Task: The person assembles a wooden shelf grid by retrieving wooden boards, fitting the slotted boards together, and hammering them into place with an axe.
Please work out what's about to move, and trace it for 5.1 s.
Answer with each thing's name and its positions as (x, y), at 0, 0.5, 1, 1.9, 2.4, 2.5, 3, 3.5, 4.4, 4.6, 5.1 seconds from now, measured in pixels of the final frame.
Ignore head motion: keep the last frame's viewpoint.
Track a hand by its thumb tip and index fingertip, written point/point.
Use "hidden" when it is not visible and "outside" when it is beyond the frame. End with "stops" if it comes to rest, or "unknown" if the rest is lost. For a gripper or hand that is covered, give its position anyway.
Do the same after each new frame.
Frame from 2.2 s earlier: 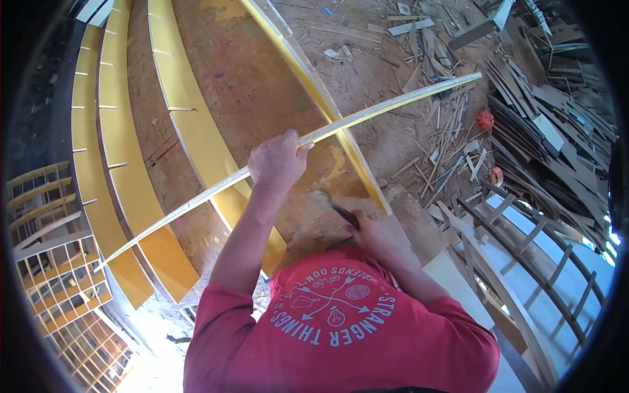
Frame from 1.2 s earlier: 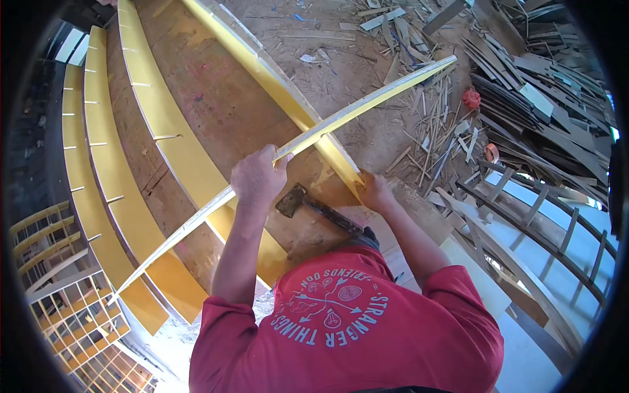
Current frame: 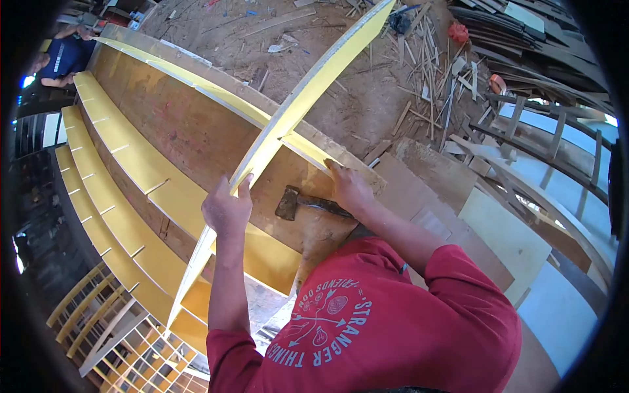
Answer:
axe with dark handle: (307, 201) (307, 201) (307, 201) (307, 201) (303, 208) (296, 208) (264, 222) (251, 229) (219, 284) (188, 296) (200, 263)
yellow slotted cross board: (246, 169) (246, 177) (247, 171) (239, 192) (232, 194) (230, 199) (234, 194) (241, 185) (203, 248) (203, 249) (202, 255)
long yellow slotted board: (211, 90) (217, 94) (217, 96) (317, 170) stops
left hand: (247, 177)/(231, 189) (253, 180)/(240, 185) (249, 178)/(237, 177) (252, 184)/(232, 182) (247, 179)/(235, 174) (246, 180)/(234, 176) (248, 180)/(237, 173) (251, 176)/(237, 169) (199, 270)/(192, 267) (199, 269)/(192, 264) (203, 266)/(197, 261)
right hand: (339, 180)/(329, 162) (339, 178)/(329, 160) (337, 179)/(328, 159) (310, 221)/(305, 204) (313, 211)/(317, 201) (300, 218)/(306, 210) (264, 225)/(265, 233) (252, 234)/(263, 243) (234, 296)/(234, 285) (201, 303)/(199, 297) (221, 274)/(223, 266)

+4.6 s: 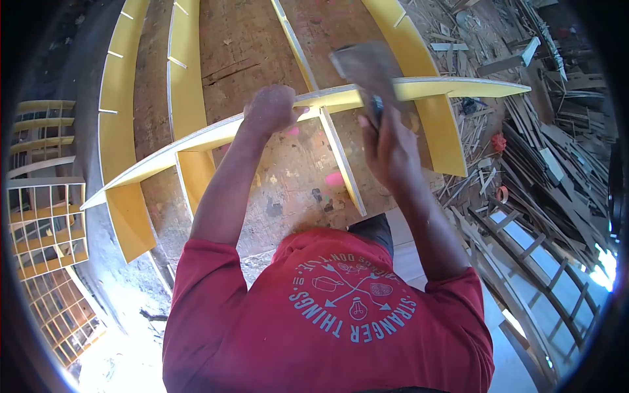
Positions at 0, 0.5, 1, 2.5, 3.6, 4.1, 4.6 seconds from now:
axe with dark handle: (374, 96) (354, 98) (360, 94) (478, 98) (459, 107) (523, 94) (468, 103)
yellow slotted cross board: (280, 113) (269, 119) (264, 117) (269, 121) stops
left hand: (305, 111)/(289, 105) (310, 115)/(295, 108) (312, 116)/(300, 107) (463, 160)/(464, 161) (458, 169)/(455, 166) (459, 164)/(457, 163) (456, 167)/(453, 169)
right hand: (363, 121)/(376, 111) (360, 128)/(371, 123) (368, 130)/(379, 127) (483, 112)/(485, 110) (481, 108)/(475, 97) (507, 102)/(502, 103) (472, 114)/(474, 116)

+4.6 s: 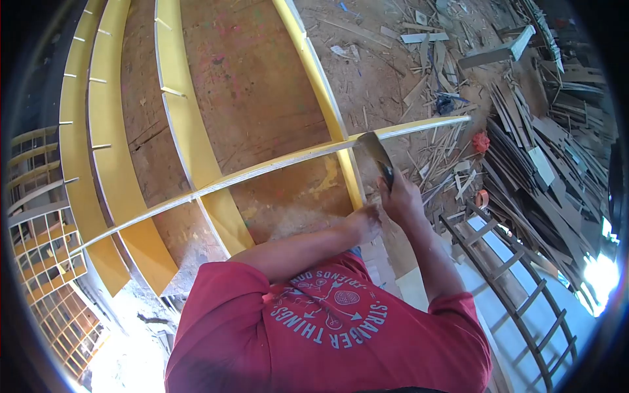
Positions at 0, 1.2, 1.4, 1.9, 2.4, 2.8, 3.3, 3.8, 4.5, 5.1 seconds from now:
axe with dark handle: (380, 162) (370, 184) (326, 223) (289, 230) (286, 300) (253, 289) (235, 281) (214, 273) (217, 300) (173, 302)
long yellow slotted board: (316, 77) (278, 27) stops
left hand: (370, 229)/(368, 229) (334, 250)/(340, 244) (257, 236)/(257, 225) (249, 249)/(246, 231) (109, 261)/(100, 260) (104, 270)/(104, 272) (107, 276)/(107, 279) (107, 265)/(103, 266) (108, 261)/(101, 259) (107, 263)/(105, 254)
right hand: (381, 181)/(389, 179) (364, 218)/(371, 208) (325, 253)/(331, 247) (281, 254)/(288, 256) (271, 309)/(276, 313) (243, 304)/(248, 306) (227, 301)/(232, 304) (207, 296)/(213, 296) (212, 322)/(217, 318) (173, 324)/(178, 316)

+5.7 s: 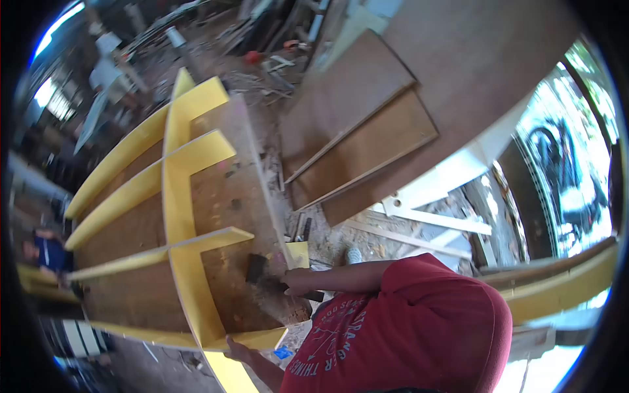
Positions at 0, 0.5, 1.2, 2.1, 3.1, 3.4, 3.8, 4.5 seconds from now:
yellow slotted cross board: (560, 290) (560, 290) (560, 290) (529, 335) (525, 376) outside outside outside
left hand: (226, 336)/(223, 344) (244, 300)/(227, 305) (327, 315)/(309, 312) (372, 372)/(368, 365) outside outside outside outside
right hand: (286, 295)/(285, 283) (362, 261)/(365, 256) (550, 294)/(557, 310) (544, 342)/(542, 343) outside outside outside outside

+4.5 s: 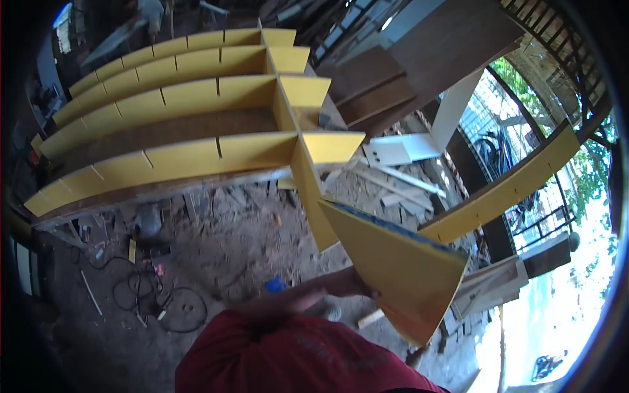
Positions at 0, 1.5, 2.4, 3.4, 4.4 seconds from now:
yellow slotted cross board: (408, 280) (376, 339) (223, 157) (203, 75) (203, 89)
left hand: (375, 297)/(388, 280) (180, 320)/(188, 314) (164, 335)/(167, 329) (146, 269)/(136, 271) (185, 185)/(151, 179)
right hand: (430, 339)/(427, 332) (438, 328)/(441, 323) (249, 115)/(259, 87) (203, 58)/(210, 56) (214, 54)/(212, 61)

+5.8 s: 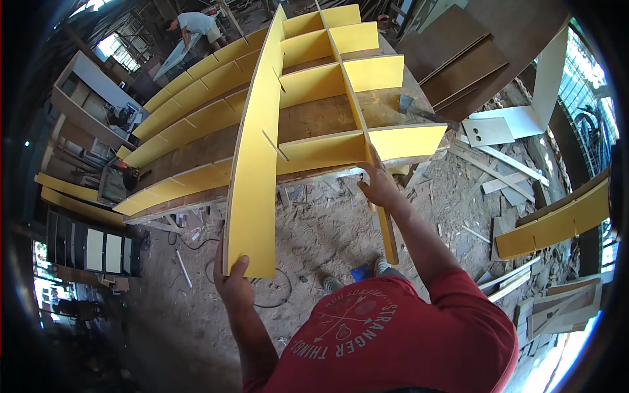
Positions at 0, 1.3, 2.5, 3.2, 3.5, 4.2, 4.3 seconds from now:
yellow slotted cross board: (258, 133) (249, 156) (282, 135) (285, 125) (283, 124) (281, 117) (280, 114)
left hand: (245, 259)/(226, 231) (233, 242)/(216, 216) (272, 246)/(261, 232) (278, 230)/(265, 223) (275, 227)/(261, 222) (279, 216)/(265, 224) (277, 220)/(266, 227)
right hand: (360, 183)/(358, 162) (371, 180)/(357, 171) (372, 179)/(361, 173) (410, 168)/(412, 158) (457, 129)/(459, 127) (432, 120)/(435, 122) (433, 116)/(438, 116)

